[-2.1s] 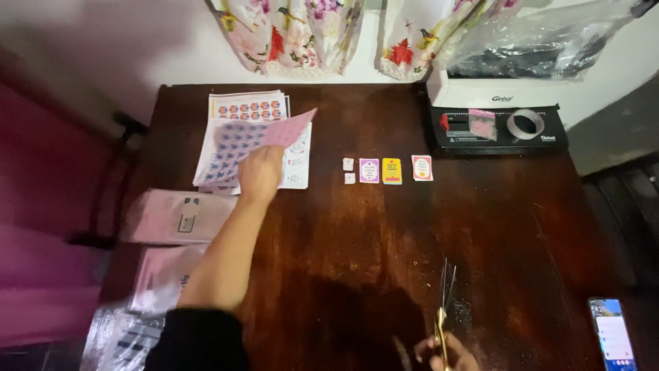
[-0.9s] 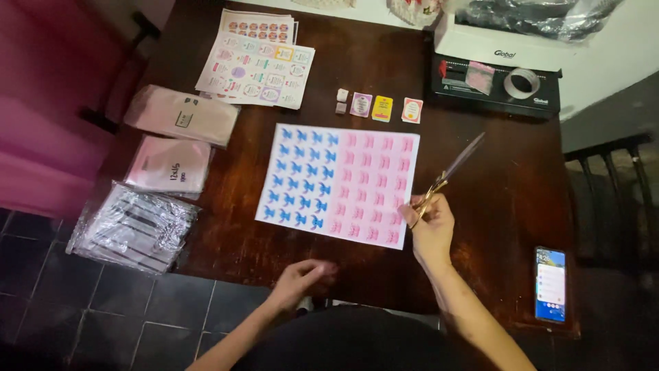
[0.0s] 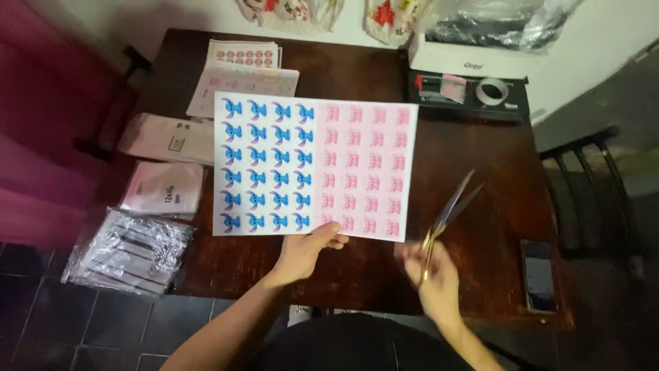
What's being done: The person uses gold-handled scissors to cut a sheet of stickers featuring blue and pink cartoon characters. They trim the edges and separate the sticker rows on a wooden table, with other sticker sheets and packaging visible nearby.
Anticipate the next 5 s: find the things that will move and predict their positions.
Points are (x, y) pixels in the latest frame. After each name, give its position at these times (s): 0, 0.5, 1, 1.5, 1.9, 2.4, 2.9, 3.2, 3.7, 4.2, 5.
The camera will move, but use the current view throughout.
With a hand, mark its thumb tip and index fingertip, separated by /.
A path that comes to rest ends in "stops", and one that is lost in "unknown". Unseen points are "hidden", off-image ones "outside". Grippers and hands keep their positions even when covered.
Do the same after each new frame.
blue and pink cartoon sticker sheet: (315, 168) (332, 171) (221, 142) (297, 155) (325, 160) (319, 164) (305, 168) (306, 165) (307, 163) (304, 163) (301, 164)
gold-handled scissors: (433, 233) (447, 211) (415, 262) (406, 257) (420, 257) (417, 257) (408, 254) stops
left hand: (333, 226)/(335, 217) (346, 234)/(349, 223) (284, 196)/(284, 188) (332, 220)/(334, 208) (350, 227)/(354, 216) (346, 228)/(349, 216) (336, 230)/(339, 215) stops
right hand: (406, 257)/(409, 251) (417, 247)/(423, 248) (408, 306)/(403, 291) (407, 303)/(400, 290) (422, 306)/(415, 297) (417, 302)/(410, 293) (409, 299)/(405, 290) (410, 299)/(404, 290) (411, 300)/(405, 291) (405, 296)/(404, 293) (399, 293)/(405, 296)

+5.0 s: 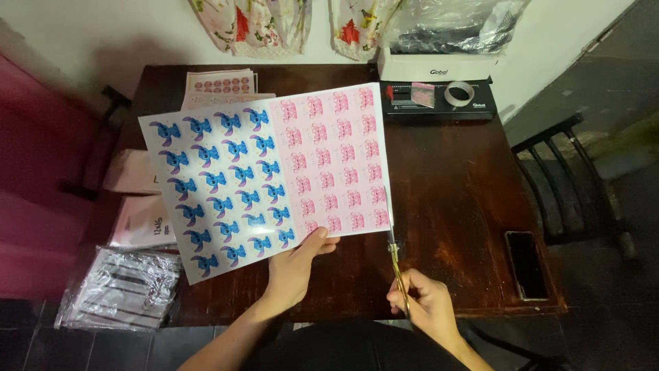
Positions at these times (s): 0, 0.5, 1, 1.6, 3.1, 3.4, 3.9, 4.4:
blue and pink cartoon sticker sheet: (278, 177) (294, 188) (296, 192) (295, 192) (308, 205) (317, 209) (319, 210) (343, 202)
gold-handled scissors: (394, 250) (396, 252) (398, 251) (397, 251) (406, 234) (414, 230) (417, 228) (440, 220)
left hand: (321, 233)/(323, 222) (325, 244)/(327, 234) (327, 248)/(331, 239) (327, 247)/(330, 237) (331, 259)/(333, 249) (336, 263)/(340, 254) (338, 262)/(342, 254) (356, 260)/(359, 249)
right hand: (389, 292)/(395, 295) (389, 286)/(391, 286) (388, 281)/(392, 284) (385, 278)/(392, 284) (389, 262)/(395, 268) (397, 257)/(405, 266) (397, 258)/(407, 268) (420, 247)/(424, 261)

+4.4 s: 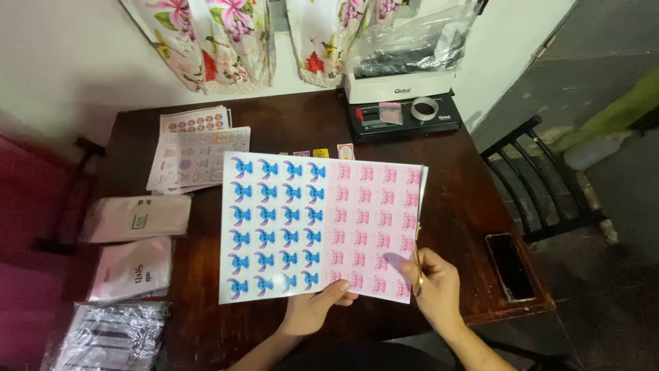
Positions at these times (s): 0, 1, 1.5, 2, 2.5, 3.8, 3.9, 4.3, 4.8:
blue and pink cartoon sticker sheet: (323, 227) (304, 194) (271, 182) (278, 174) (271, 181) (270, 182) (271, 182) (271, 178) (280, 184)
gold-handled scissors: (418, 232) (380, 191) (384, 269) (390, 274) (384, 275) stops
left hand: (342, 283)/(345, 271) (269, 252)/(240, 214) (253, 251)/(239, 222) (259, 251)/(243, 220) (254, 256)/(239, 225) (256, 257)/(241, 225) (256, 257)/(240, 225) (255, 255)/(239, 224) (257, 259)/(244, 227)
right hand: (403, 262)/(409, 275) (363, 230)/(367, 222) (388, 307)/(385, 300) (393, 320)/(394, 314) (391, 324)/(389, 315) (386, 320)/(389, 318) (385, 320)/(389, 318) (380, 318)/(387, 320) (379, 319)/(384, 320)

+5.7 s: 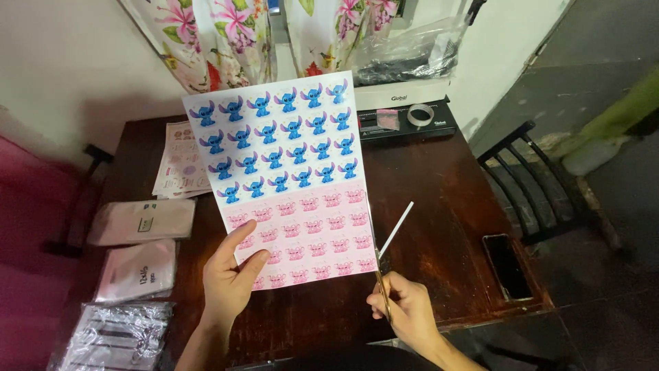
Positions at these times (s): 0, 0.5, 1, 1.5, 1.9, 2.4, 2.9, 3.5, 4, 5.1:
blue and pink cartoon sticker sheet: (288, 188) (306, 201) (307, 203) (308, 205) (320, 218) (321, 217) (336, 228) (355, 226) (382, 225) (324, 223)
gold-handled scissors: (378, 268) (386, 257) (386, 246) (386, 247) (395, 235) (397, 233) (411, 223) (429, 222) (453, 212) (374, 140)
left hand: (266, 255)/(254, 224) (274, 263)/(265, 231) (276, 264)/(268, 232) (275, 267)/(268, 235) (281, 277)/(276, 246) (282, 276)/(277, 246) (294, 283)/(291, 252) (312, 279)/(308, 249) (338, 270)/(338, 240) (262, 259)/(276, 238)
right hand: (370, 295)/(379, 300) (374, 287)/(371, 286) (376, 280)/(379, 284) (371, 278)/(378, 285) (384, 270)/(394, 276) (379, 270)/(389, 274) (394, 259)/(401, 269) (409, 256)/(416, 264) (439, 236)/(442, 254) (391, 176)/(395, 169)

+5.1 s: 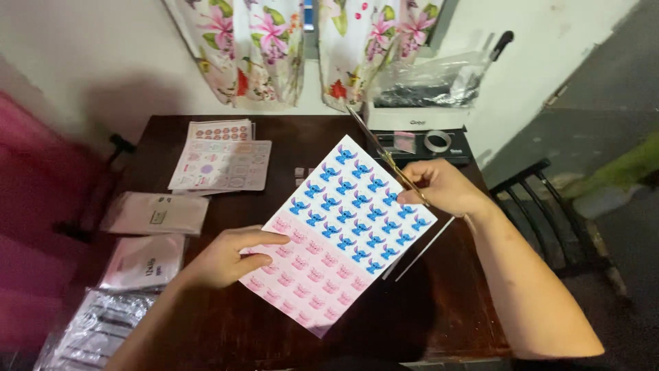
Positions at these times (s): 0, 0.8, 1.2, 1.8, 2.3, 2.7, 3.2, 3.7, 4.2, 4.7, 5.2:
blue and pink cartoon sticker sheet: (332, 235) (305, 205) (281, 187) (281, 198) (282, 199) (283, 200) (283, 199) (280, 198) (279, 198) (288, 209) (292, 213)
gold-handled scissors: (389, 161) (416, 178) (420, 266) (399, 279) (399, 280) (399, 281) (400, 279) (399, 278) (397, 279) (396, 282) (401, 276)
left hand: (267, 262)/(284, 243) (250, 258)/(246, 238) (224, 245)/(219, 223) (224, 254)/(220, 232) (223, 255)/(220, 233) (223, 256)/(220, 234) (223, 255)/(219, 232) (221, 254)/(217, 232) (219, 255)/(216, 232) (224, 261)/(223, 239) (228, 261)/(228, 241)
right hand: (402, 198)/(406, 191) (394, 218)/(403, 216) (414, 308)/(412, 299) (395, 329)/(398, 322) (393, 329)/(399, 323) (395, 333)/(399, 322) (396, 331)/(399, 322) (390, 327)/(400, 323) (388, 322)/(398, 328) (388, 324)/(395, 325) (388, 315)/(396, 317)

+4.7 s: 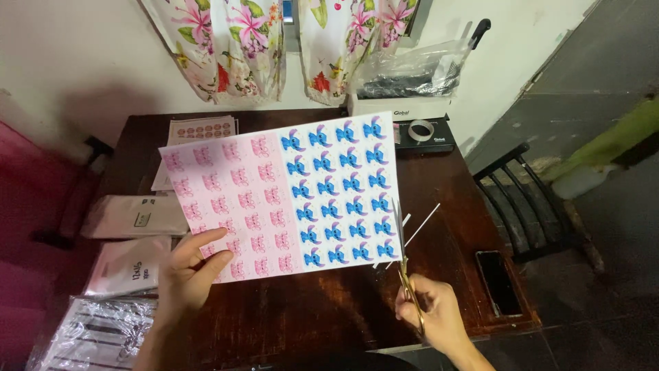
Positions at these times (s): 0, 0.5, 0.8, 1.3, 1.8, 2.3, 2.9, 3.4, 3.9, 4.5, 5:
blue and pink cartoon sticker sheet: (288, 201) (294, 204) (296, 204) (308, 218) (313, 219) (316, 220) (344, 223) (337, 200) (356, 204) (362, 215) (317, 202)
gold-handled scissors: (403, 265) (406, 259) (408, 259) (413, 250) (415, 246) (420, 247) (446, 235) (433, 204) (445, 209) (431, 145) (395, 146)
left hand: (227, 257)/(224, 235) (232, 257)/(230, 236) (234, 257)/(232, 235) (241, 263)/(243, 241) (245, 265)/(246, 244) (250, 266)/(251, 244) (277, 258)/(280, 237) (275, 239)/(278, 217) (296, 236)/(300, 215) (288, 228)/(302, 209) (260, 239)/(259, 220)
right hand: (398, 306)/(404, 308) (397, 299)/(404, 300) (396, 295)/(407, 300) (401, 288)/(401, 288) (403, 281)/(407, 286) (406, 277)/(411, 283) (427, 266)/(429, 270) (418, 231)/(429, 244) (429, 235)/(439, 249) (425, 180)/(433, 166) (373, 189)/(377, 179)

